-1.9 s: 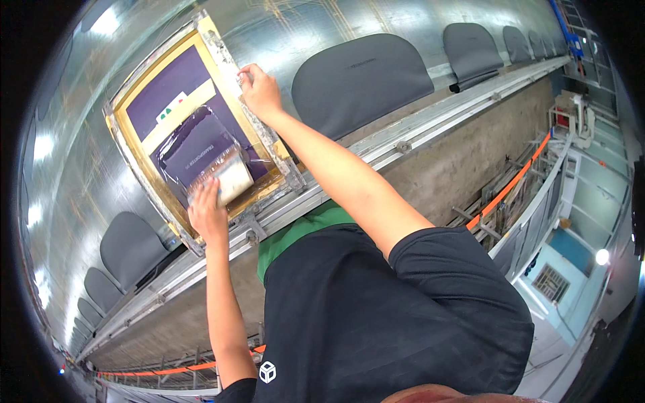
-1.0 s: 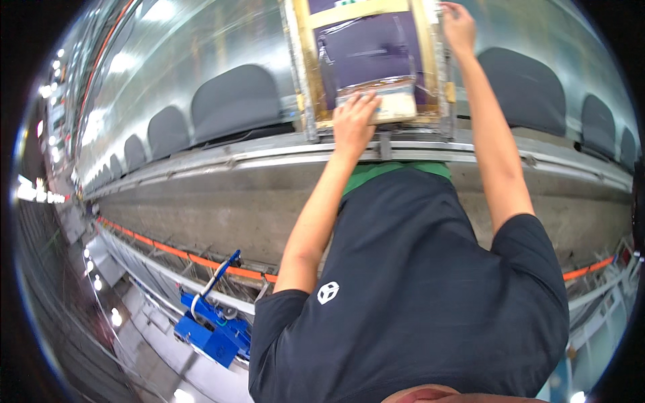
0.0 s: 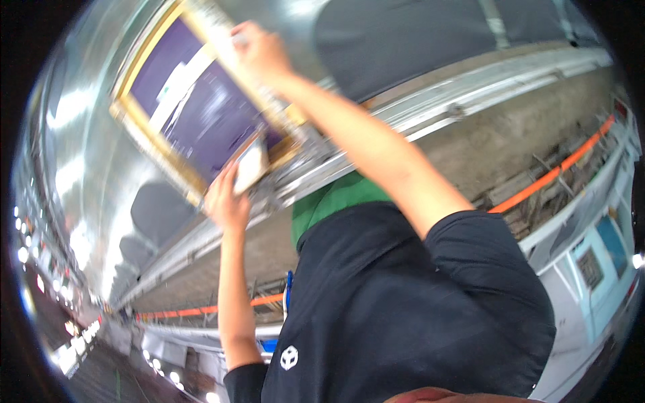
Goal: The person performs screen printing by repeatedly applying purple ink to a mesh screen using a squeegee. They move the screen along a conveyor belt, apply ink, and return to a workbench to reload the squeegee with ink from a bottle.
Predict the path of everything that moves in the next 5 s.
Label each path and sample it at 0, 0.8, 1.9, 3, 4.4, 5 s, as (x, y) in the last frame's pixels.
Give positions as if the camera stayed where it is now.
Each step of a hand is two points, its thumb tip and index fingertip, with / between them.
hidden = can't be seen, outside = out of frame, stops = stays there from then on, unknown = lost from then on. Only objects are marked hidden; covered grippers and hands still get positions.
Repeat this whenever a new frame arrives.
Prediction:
purple mesh printing screen with metal frame: (204, 99) (215, 51) (214, 52) (213, 56) (206, 91) (207, 93)
squeegee with pale handle: (247, 166) (231, 187) (229, 189) (223, 186) (221, 144) (247, 174)
left hand: (236, 193)/(234, 164) (234, 189)/(221, 172) (232, 190)/(219, 174) (227, 187)/(216, 172) (226, 163)/(214, 146) (247, 192)/(243, 171)
right hand: (234, 47)/(236, 37) (226, 54)/(219, 50) (224, 58)/(218, 42) (219, 59)/(223, 45) (255, 14)/(256, 10) (252, 18)/(253, 12)

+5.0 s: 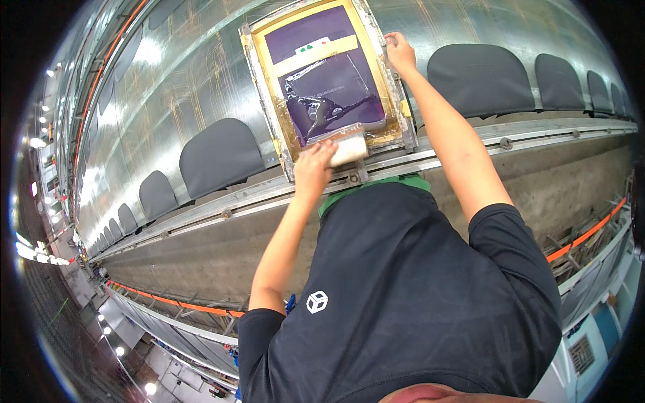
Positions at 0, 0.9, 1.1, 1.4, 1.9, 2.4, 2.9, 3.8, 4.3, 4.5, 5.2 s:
purple mesh printing screen with metal frame: (324, 77) (325, 72) (320, 74) (323, 72) (230, 111) (228, 118) (220, 123) (210, 123) (153, 172) (156, 171) (158, 169)
squeegee with pale handle: (337, 150) (330, 95) (320, 78) (344, 131) (247, 164) (232, 175) (228, 165) (222, 178) (170, 206) (173, 216) (167, 198)
left hand: (327, 169)/(336, 145) (318, 104)/(327, 90) (311, 89)/(319, 77) (336, 139)/(345, 122) (247, 177)/(246, 159) (228, 182)/(230, 169) (222, 170)/(228, 159) (221, 190)/(218, 175) (171, 214)/(168, 204) (173, 221)/(170, 212) (165, 203)/(165, 194)
right hand: (385, 39)/(385, 36) (389, 42)/(388, 39) (387, 41)/(386, 36) (391, 35)/(388, 30) (279, 67)/(279, 65) (269, 80)/(270, 75) (262, 86)/(263, 82) (239, 80)/(240, 76) (168, 146)/(169, 142) stops

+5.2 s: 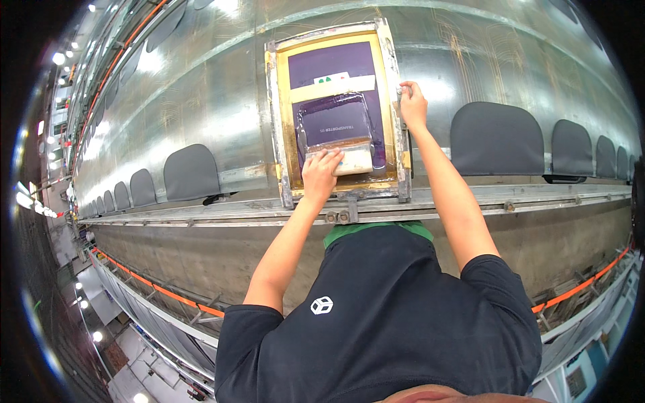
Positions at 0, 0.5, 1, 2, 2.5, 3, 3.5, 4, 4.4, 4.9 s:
purple mesh printing screen with metal frame: (336, 109) (333, 111) (266, 116) (194, 148) (199, 147) (199, 144) (193, 143) (147, 169) stops
squeegee with pale handle: (341, 159) (340, 145) (280, 174) (200, 198) (197, 164) (191, 153) (190, 191) (154, 200) (153, 201) (153, 193)
left hand: (326, 165)/(341, 151) (328, 153)/(339, 140) (276, 188)/(277, 168) (195, 203)/(198, 193) (191, 171)/(195, 163) (186, 160)/(191, 151) (190, 199)/(188, 187) (154, 207)/(152, 198) (151, 203)/(152, 198) (150, 196)/(151, 189)
right hand: (404, 88)/(403, 86) (401, 87)/(399, 84) (324, 77)/(323, 71) (224, 122)/(227, 119) (230, 125)/(232, 121) (230, 121)/(232, 117) (211, 115)/(213, 110) (158, 152)/(159, 149) stops

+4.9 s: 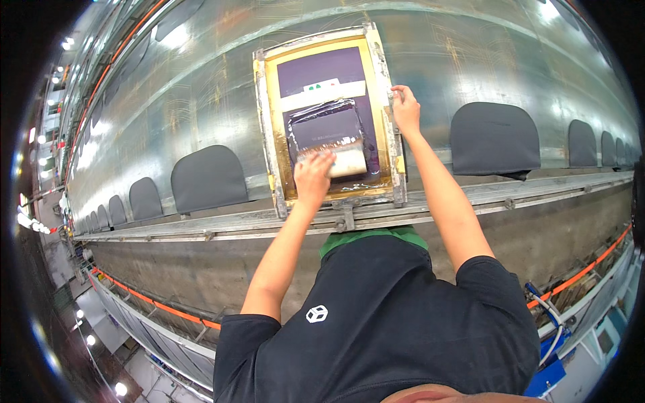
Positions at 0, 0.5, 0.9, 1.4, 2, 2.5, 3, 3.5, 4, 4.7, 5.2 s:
purple mesh printing screen with metal frame: (326, 114) (326, 118) (317, 112) (216, 147) (217, 148) (218, 145) (222, 144) (158, 170) (155, 174) (156, 173) (163, 169)
squeegee with pale handle: (334, 162) (331, 143) (328, 176) (226, 196) (208, 150) (212, 160) (222, 195) (169, 208) (161, 223) (156, 198) (161, 208)
left hand: (319, 168)/(333, 154) (320, 150)/(331, 138) (320, 188)/(327, 170) (223, 208)/(225, 192) (203, 162)/(207, 151) (206, 167)/(211, 156) (217, 200)/(220, 189) (169, 217)/(167, 206) (160, 227)/(159, 219) (153, 202)/(155, 194) (159, 212)/(159, 205)
right hand: (397, 93)/(395, 90) (396, 89)/(394, 85) (385, 77)/(383, 73) (263, 115)/(263, 112) (259, 118)/(262, 116) (261, 117)/(263, 115) (263, 108)/(264, 105) (177, 146)/(179, 143) (173, 155)/(175, 153) (173, 154)/(176, 152) (179, 147)/(181, 145)

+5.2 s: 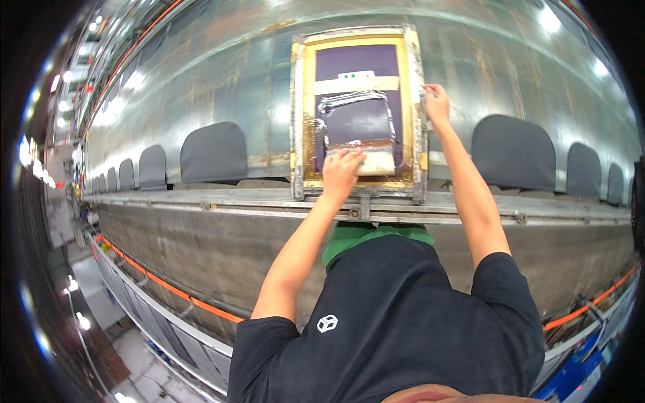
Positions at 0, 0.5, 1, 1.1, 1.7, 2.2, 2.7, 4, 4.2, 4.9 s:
purple mesh printing screen with metal frame: (358, 106) (261, 117) (220, 128) (223, 128) (223, 127) (223, 131) (181, 137) (171, 145) stops
squeegee with pale handle: (362, 161) (264, 172) (220, 188) (220, 184) (222, 168) (224, 160) (187, 176) (164, 169) (164, 172) (158, 183)
left hand: (349, 168)/(361, 154) (261, 185)/(262, 168) (216, 195)/(220, 182) (214, 189)/(220, 178) (214, 170)/(220, 160) (217, 167)/(222, 157) (186, 188)/(184, 174) (161, 172)/(163, 166) (162, 173)/(164, 168) (157, 188)/(157, 179)
right hand: (426, 87)/(423, 86) (318, 86)/(317, 84) (263, 104)/(264, 102) (265, 103)/(267, 101) (266, 104)/(267, 103) (265, 103)/(267, 101) (201, 110)/(204, 106) (189, 129)/(192, 127) (188, 128)/(191, 126) (176, 122)/(179, 120)

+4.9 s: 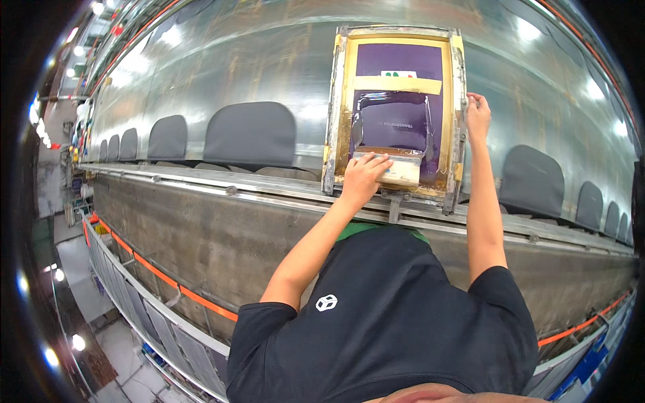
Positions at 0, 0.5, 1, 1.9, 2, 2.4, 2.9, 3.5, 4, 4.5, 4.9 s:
purple mesh printing screen with metal frame: (396, 109) (274, 101) (270, 103) (277, 106) (279, 106) (231, 103) (189, 114) (190, 115) (192, 116) (186, 109) (148, 121)
squeegee with pale handle: (387, 168) (264, 151) (259, 125) (267, 136) (264, 150) (217, 151) (177, 158) (184, 124) (185, 117) (171, 150) (145, 151)
left hand: (371, 175)/(388, 161) (254, 162)/(264, 146) (249, 132)/(259, 123) (256, 139)/(266, 131) (256, 152)/(266, 143) (212, 159)/(215, 146) (175, 164)/(178, 154) (180, 128)/(184, 121) (181, 122)/(185, 116) (170, 157)/(169, 145) (144, 157)/(145, 147)
right hand: (467, 98)/(463, 96) (336, 88)/(337, 87) (327, 89)/(329, 89) (336, 89)/(337, 88) (339, 86)/(340, 84) (273, 79)/(276, 78) (216, 98)/(219, 96) (218, 99)/(221, 98) (219, 97)/(223, 96) (202, 86)/(206, 83) (161, 105)/(163, 103)

